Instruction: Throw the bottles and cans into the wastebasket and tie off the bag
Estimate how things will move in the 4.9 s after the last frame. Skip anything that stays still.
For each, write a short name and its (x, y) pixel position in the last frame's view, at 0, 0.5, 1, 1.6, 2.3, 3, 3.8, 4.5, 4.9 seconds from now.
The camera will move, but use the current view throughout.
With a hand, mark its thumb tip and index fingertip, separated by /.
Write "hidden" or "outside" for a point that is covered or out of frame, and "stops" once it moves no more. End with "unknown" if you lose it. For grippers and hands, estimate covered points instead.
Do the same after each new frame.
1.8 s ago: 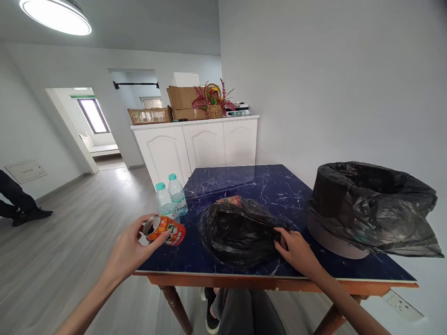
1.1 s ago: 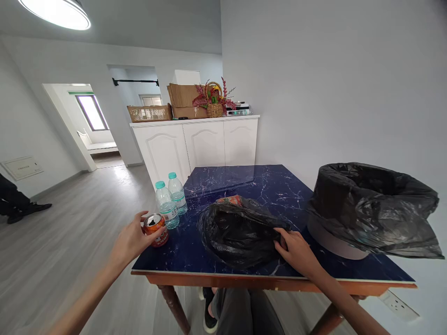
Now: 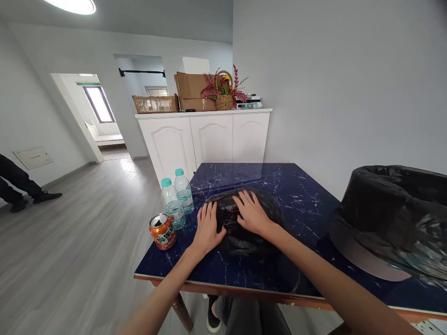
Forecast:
orange soda can: hidden hidden (232, 196) (229, 204) (194, 210) (194, 206) stops
black plastic bag: (241, 223) (238, 219) (240, 216) (245, 220) (250, 215) (244, 218) (252, 220) (274, 259) (279, 287)
left hand: (222, 225)/(218, 203) (221, 223)/(225, 210) (223, 223)/(221, 210) (225, 224)/(222, 212) (228, 231)/(230, 215) (229, 223)/(227, 206) (227, 208)/(230, 206) (202, 252)/(209, 261) (232, 261)/(240, 249)
right hand: (240, 214)/(234, 196) (240, 213)/(231, 206) (234, 203)/(233, 192) (227, 213)/(226, 196) (187, 217)/(196, 207) (254, 200)/(255, 182) (279, 220)/(288, 223) (352, 295)/(356, 297) (345, 290)/(320, 274)

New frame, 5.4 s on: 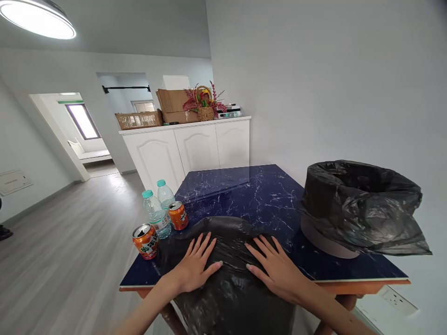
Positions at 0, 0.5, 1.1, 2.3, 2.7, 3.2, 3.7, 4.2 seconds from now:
black plastic bag: (232, 270) (241, 258) (238, 249) (245, 232) (241, 229) (239, 227) (242, 227) (235, 228)
left hand: (219, 267)/(218, 241) (233, 236)/(237, 221) (208, 316)/(224, 270) (245, 235)/(243, 218) (242, 230)/(239, 215) (228, 221)/(230, 213) (236, 226)/(236, 214) (210, 228)/(213, 223)
right hand: (250, 268)/(244, 246) (246, 237)/(251, 222) (275, 275)/(264, 241) (271, 227)/(268, 229) (251, 233)/(247, 220) (257, 231)/(253, 219) stops

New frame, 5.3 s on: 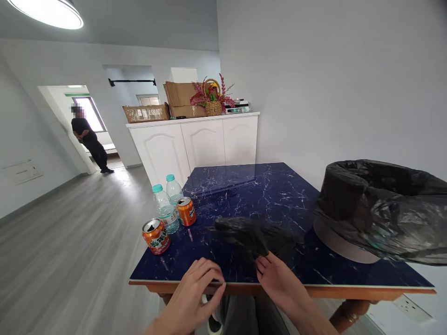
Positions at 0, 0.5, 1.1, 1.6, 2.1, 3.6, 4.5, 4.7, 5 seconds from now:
black plastic bag: (255, 238) (272, 238) (275, 236) (278, 237) (278, 257) (273, 246) (289, 195) (292, 195) (300, 195)
left hand: (221, 285)/(224, 288) (267, 255)/(271, 230) (278, 262)/(288, 238) (257, 255)/(261, 235) (259, 245)/(253, 255) (228, 243)/(231, 234) (225, 242)/(226, 234) stops
right hand: (259, 246)/(255, 249) (285, 233)/(292, 227) (272, 256)/(278, 233) (272, 266)/(264, 259) (312, 255)/(306, 247) (264, 286)/(269, 259) (287, 199)/(292, 192) (274, 199)/(278, 194) (282, 199)/(289, 197)

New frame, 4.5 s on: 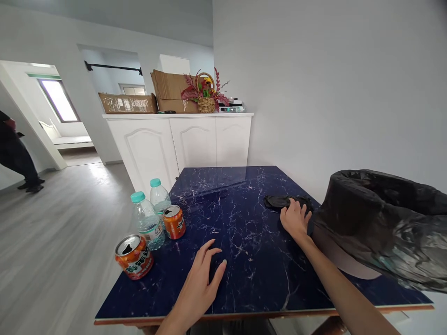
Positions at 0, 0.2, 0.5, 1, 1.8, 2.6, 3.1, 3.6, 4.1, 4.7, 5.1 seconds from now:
clear water bottle with teal cap: (147, 221) (147, 221) (147, 221) (147, 221) (147, 221) (147, 221) (147, 221) (139, 213) (217, 104) (255, 187) (256, 205)
black plastic bag: (286, 202) (289, 203) (296, 203) (315, 202) stops
mauve plastic wastebasket: (353, 245) (353, 245) (353, 245) (353, 245) (323, 238) (257, 229) stops
translucent black bin liner: (388, 221) (388, 221) (388, 221) (388, 221) (339, 210) (267, 206) (263, 213) (268, 211) (267, 208) (263, 203) (263, 203)
left hand: (222, 264)/(223, 252) (223, 264)/(224, 253) (224, 263)/(225, 256) (224, 266)/(226, 264) (226, 272)/(227, 265) (218, 290)/(225, 275) (145, 198)/(130, 186) (135, 191)/(125, 186) unknown
right hand: (285, 207)/(290, 200) (271, 206)/(275, 201) (280, 206)/(285, 204) (289, 238)/(286, 213) (358, 221)/(356, 218) (311, 256)/(320, 222) (308, 254)/(301, 245) (308, 256)/(301, 245) (309, 252)/(302, 246) (307, 245)/(300, 246) (305, 247)/(300, 247)

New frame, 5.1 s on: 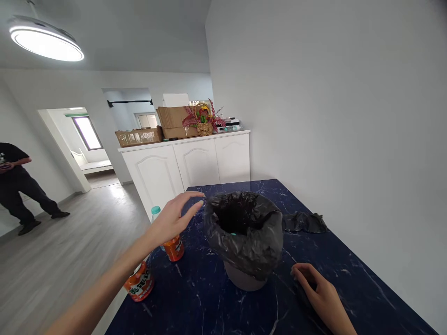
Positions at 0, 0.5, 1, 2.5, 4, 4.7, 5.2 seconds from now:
orange soda can: (140, 282) (140, 282) (140, 282) (140, 282) (193, 213) (249, 213) (249, 213)
orange soda can: (175, 248) (175, 248) (175, 248) (174, 247) (237, 226) stops
clear water bottle with teal cap: (157, 217) (158, 230) (149, 200) hidden hidden hidden hidden
left hand: (201, 203)/(205, 196) (161, 216)/(158, 207) (143, 196)/(139, 184) (179, 245)/(182, 228) (189, 218)/(175, 197) (205, 204)/(203, 205) (211, 202)/(210, 205)
right hand: (293, 271)/(292, 271) (293, 275)/(292, 274) (292, 275)/(292, 274) (291, 273)/(290, 274) (292, 274)/(290, 274) (291, 254)/(283, 259) (279, 208)/(284, 217)

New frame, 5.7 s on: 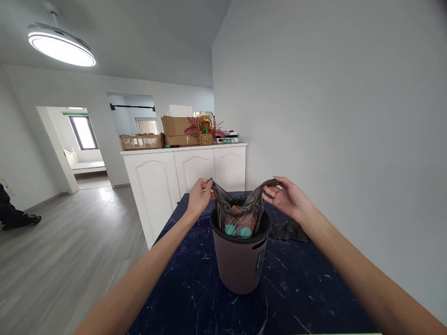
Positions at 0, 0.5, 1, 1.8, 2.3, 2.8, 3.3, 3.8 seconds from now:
translucent black bin liner: (240, 212) (239, 199) (240, 192) (228, 168) (157, 198) (127, 274) (159, 299) (152, 293)
left hand: (214, 179)/(212, 186) (207, 157)/(205, 165) (204, 151)/(203, 157) (170, 118)/(171, 127) (62, 137)/(66, 141) unknown
right hand: (271, 179)/(277, 181) (277, 158)/(283, 161) (282, 152)/(288, 154) (279, 114)/(284, 120) (234, 125)/(242, 129) (220, 199)/(225, 205) (235, 208)/(240, 236) (199, 232)/(200, 245)

